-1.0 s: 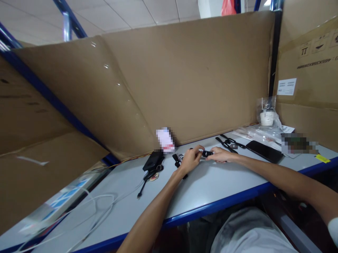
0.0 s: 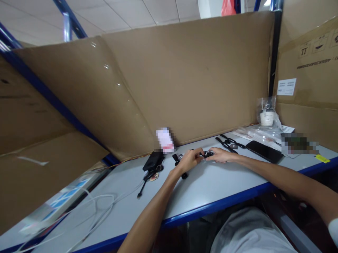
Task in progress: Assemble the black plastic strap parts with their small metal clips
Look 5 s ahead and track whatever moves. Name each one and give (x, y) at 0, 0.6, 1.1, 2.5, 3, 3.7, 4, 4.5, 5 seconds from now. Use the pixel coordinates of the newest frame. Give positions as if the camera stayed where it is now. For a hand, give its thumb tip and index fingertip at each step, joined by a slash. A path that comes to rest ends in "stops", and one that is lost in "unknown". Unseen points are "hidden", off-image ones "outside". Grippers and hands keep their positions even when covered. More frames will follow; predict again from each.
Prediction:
left hand: (202, 158)/(204, 158) (204, 156)/(205, 157) (207, 157)/(205, 158) (205, 157)/(206, 159) (206, 157)/(205, 157) (207, 157)/(206, 160) (208, 158)/(205, 158) (207, 160)/(206, 161) (178, 144)/(179, 145)
right hand: (204, 160)/(207, 155) (207, 164)/(207, 155) (208, 165)/(206, 154) (208, 164)/(206, 155) (207, 164)/(206, 155) (207, 164)/(206, 155) (208, 164)/(206, 155) (208, 165)/(206, 156) (216, 153)/(215, 146)

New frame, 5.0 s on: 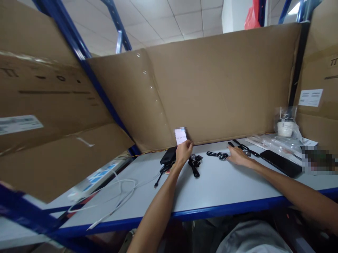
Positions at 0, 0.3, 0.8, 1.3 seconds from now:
black double-handled strap part: (193, 167) (193, 167) (192, 167) (204, 167)
left hand: (192, 144)/(193, 145) (195, 150)/(194, 151) (198, 152)/(200, 153) (199, 150)/(200, 152)
right hand: (228, 158)/(227, 150) (225, 153)/(224, 151) (189, 185)/(190, 179) (216, 164)/(211, 165)

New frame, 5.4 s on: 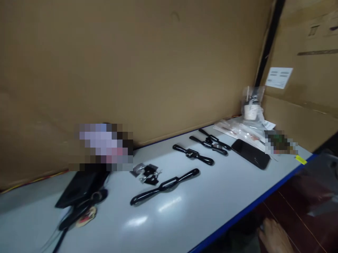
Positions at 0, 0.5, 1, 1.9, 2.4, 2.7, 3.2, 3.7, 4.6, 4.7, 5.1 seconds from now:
black double-handled strap part: (168, 185) (168, 185) (168, 185) (168, 185) (168, 185) (168, 185) (168, 185) (168, 185) (182, 194) (194, 193) (194, 187)
right hand: (259, 230)/(259, 232) (259, 222)/(264, 230) (235, 222)/(244, 224) (179, 185)/(183, 175) unknown

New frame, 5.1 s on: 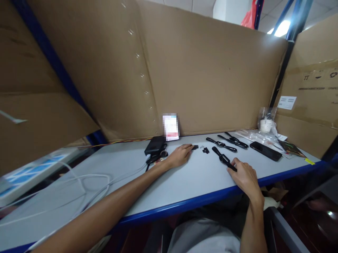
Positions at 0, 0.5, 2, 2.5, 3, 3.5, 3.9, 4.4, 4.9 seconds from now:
black double-handled strap part: (224, 159) (223, 154) (222, 158) (208, 162) (204, 168) stops
small flat metal clip plate: (194, 147) (194, 148) (196, 158) (200, 151) (204, 160) (206, 166) stops
left hand: (190, 152)/(196, 146) (191, 149)/(192, 150) (194, 163)/(191, 157) (199, 151)/(199, 153) (206, 158)/(207, 158) (208, 162)/(208, 165) (207, 167)/(209, 163) stops
right hand: (230, 168)/(231, 167) (228, 161)/(231, 164) (226, 164)/(230, 166) (217, 167)/(218, 168) (214, 171)/(213, 170) (213, 171)/(212, 170) (213, 171)/(212, 169) (214, 171)/(210, 166) (214, 170)/(207, 162)

